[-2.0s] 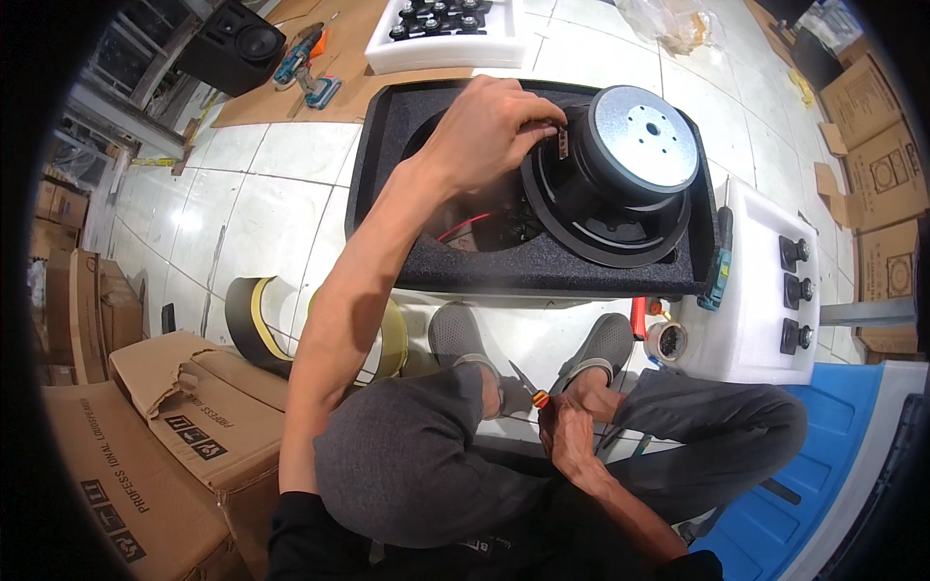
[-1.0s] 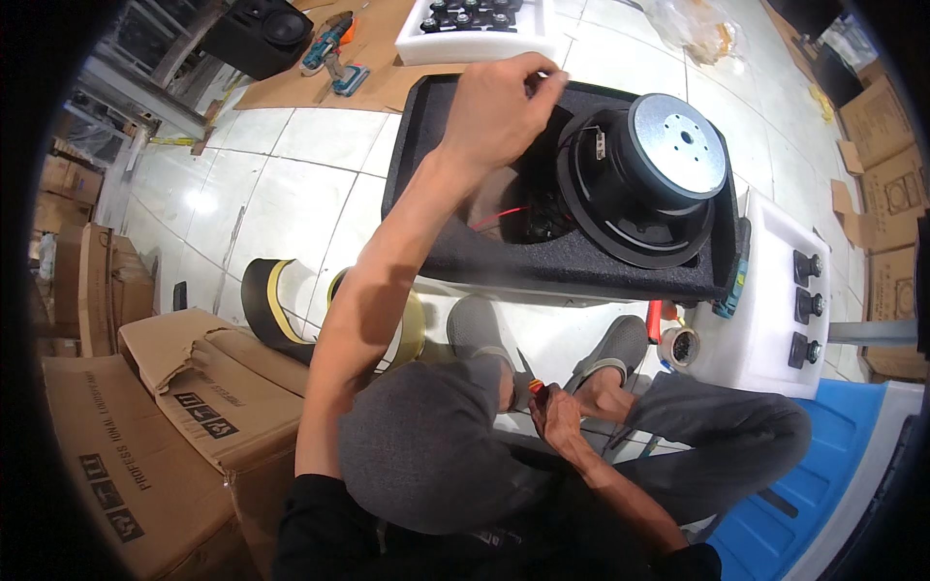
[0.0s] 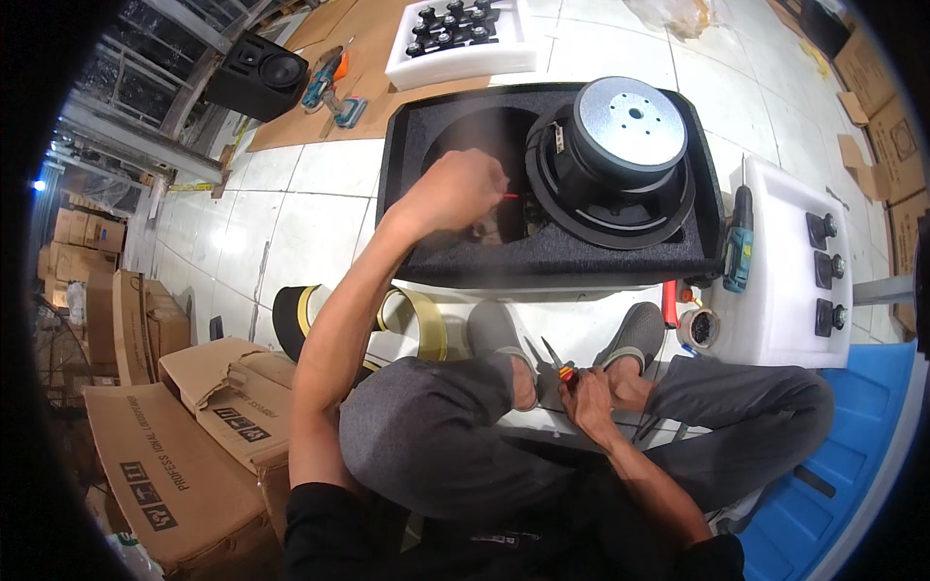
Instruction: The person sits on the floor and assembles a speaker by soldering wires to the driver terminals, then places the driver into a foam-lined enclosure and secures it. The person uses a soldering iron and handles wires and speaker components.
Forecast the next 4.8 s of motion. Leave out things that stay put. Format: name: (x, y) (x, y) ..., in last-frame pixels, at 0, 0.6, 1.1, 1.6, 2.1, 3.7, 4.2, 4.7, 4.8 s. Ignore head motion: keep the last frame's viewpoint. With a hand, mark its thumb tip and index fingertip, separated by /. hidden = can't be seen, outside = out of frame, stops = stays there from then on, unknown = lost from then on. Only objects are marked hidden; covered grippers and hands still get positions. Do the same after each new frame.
red and yellow handled pliers: (565, 372) (548, 376) (544, 380) (557, 378) (556, 388) stops
red speaker wire: (510, 196) (532, 160) (530, 161) (510, 162) (512, 163) (558, 157) stops
left hand: (491, 190)/(492, 188) (515, 148)/(522, 149) (510, 139)/(520, 148) (517, 136)/(527, 148) (523, 138)/(527, 149) (522, 156)/(529, 143) (522, 153)/(535, 143) (522, 144)/(535, 138) (521, 144)/(534, 138)
right hand: (562, 387)/(574, 372) (551, 394)/(563, 382) (553, 394)/(561, 383) (561, 376)/(564, 372) (602, 154)/(589, 71) (586, 149)/(601, 104) (582, 136)/(592, 98) stops

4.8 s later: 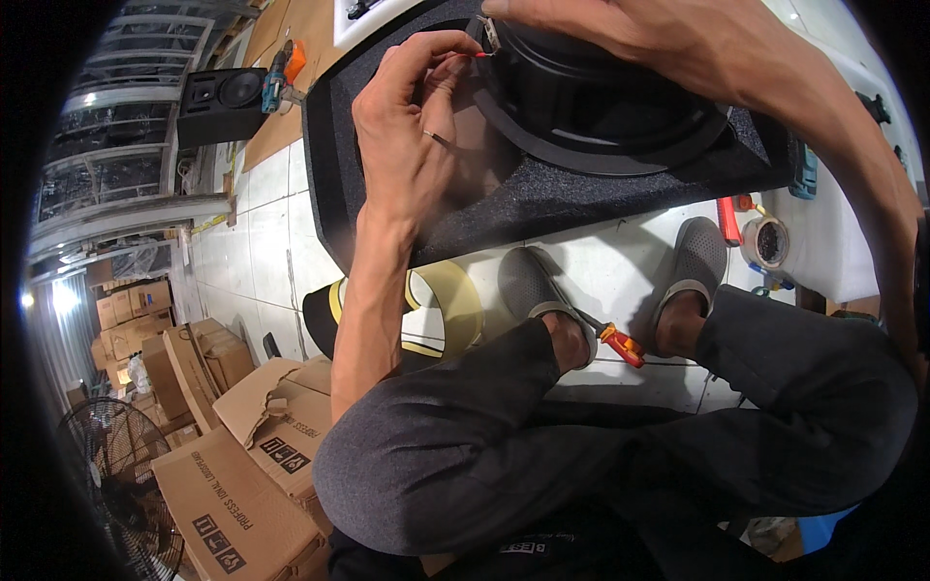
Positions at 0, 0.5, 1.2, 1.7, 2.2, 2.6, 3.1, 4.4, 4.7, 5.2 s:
red speaker wire: (480, 55) (480, 54) (485, 58) (465, 65) (487, 63) (484, 66) (480, 71) (467, 74) stops
black speaker wire: (440, 139) (435, 135) hidden hidden hidden hidden hidden hidden hidden (417, 44)
left hand: (454, 65)/(468, 51) (459, 62)/(475, 50) (465, 74)/(475, 61) (492, 72)/(490, 56) (491, 72)/(496, 53) (505, 72)/(498, 56) (515, 73)/(500, 56) (417, 165)/(415, 161) (426, 76)/(418, 61) (447, 43)/(424, 36)
right hand: (511, 20)/outside (508, 19)/outside (511, 21)/outside (527, 14)/outside (534, 17)/outside (539, 15)/outside stops

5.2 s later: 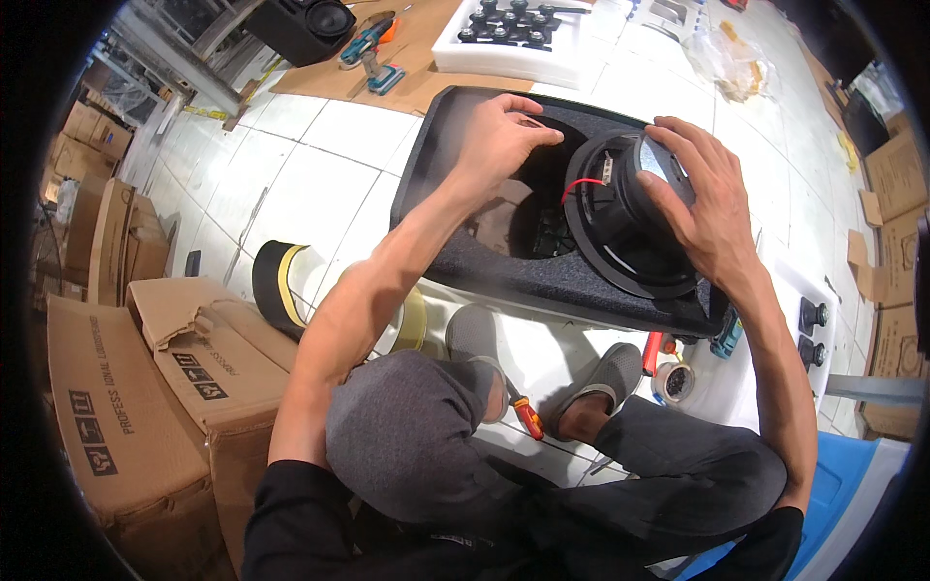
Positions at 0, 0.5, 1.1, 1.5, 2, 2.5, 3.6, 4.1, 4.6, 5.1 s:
black speaker wire: (539, 122) (560, 124) (593, 151) (594, 151) (597, 152) stops
left hand: (562, 140)/(544, 118) (571, 132)/(570, 136) (561, 156)/(589, 140) (561, 158)/(590, 140) (570, 159)/(595, 140) (574, 165)/(600, 143) (583, 163)/(600, 147) (592, 161)/(600, 151) (594, 158)/(603, 149) (597, 167)/(601, 149)

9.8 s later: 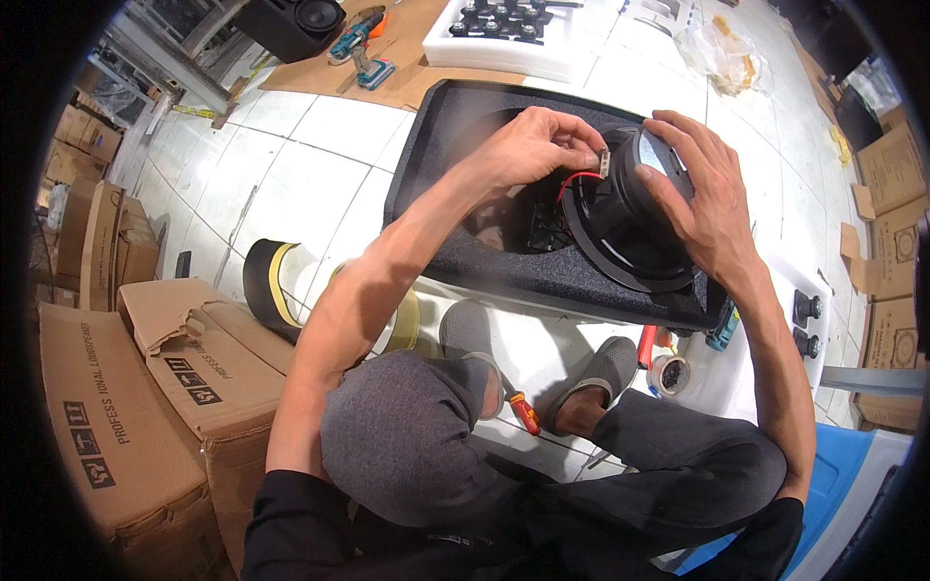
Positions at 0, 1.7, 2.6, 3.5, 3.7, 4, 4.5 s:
left hand: (598, 161)/(601, 154) (600, 161)/(600, 147) (322, 262)/(348, 238) (286, 276)/(335, 307) (309, 304)/(368, 334) (367, 304)/(416, 338) (438, 320)/(442, 329)

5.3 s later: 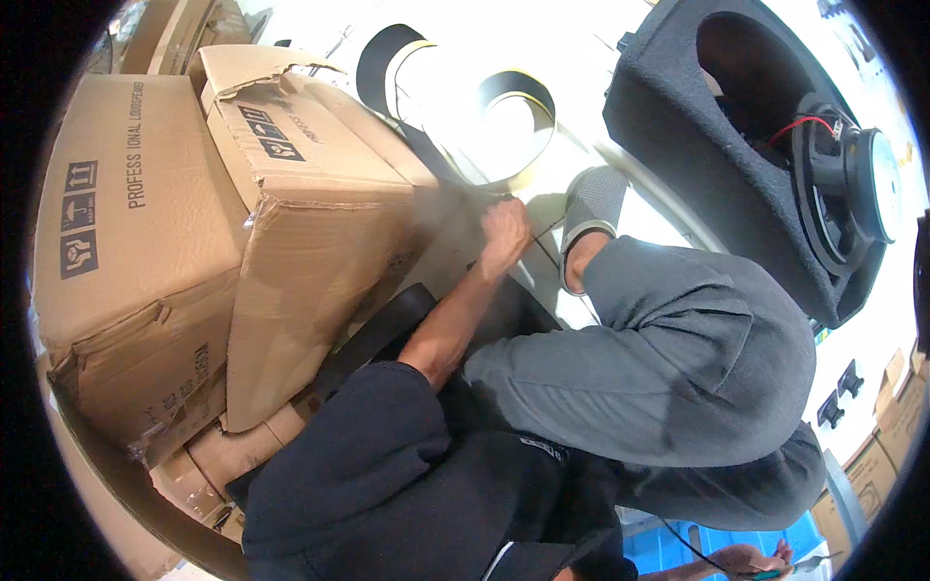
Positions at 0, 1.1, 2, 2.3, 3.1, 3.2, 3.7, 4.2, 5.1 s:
bundle of solder wire: hidden (672, 138) (809, 252) (827, 227) (797, 72) (802, 77) (812, 96) stops
teal and grey soldering iron: (777, 572) hidden hidden hidden (905, 275) (901, 270) (896, 251) (893, 237) (890, 249)
left hand: (524, 214)/(517, 216) (638, 185)/(648, 174) (764, 259)/(794, 228) (786, 236)/(813, 206) (761, 57)/(789, 50) (766, 59)/(788, 55) (785, 78)/(790, 74) (788, 80)/(794, 79) (790, 85)/(796, 83)

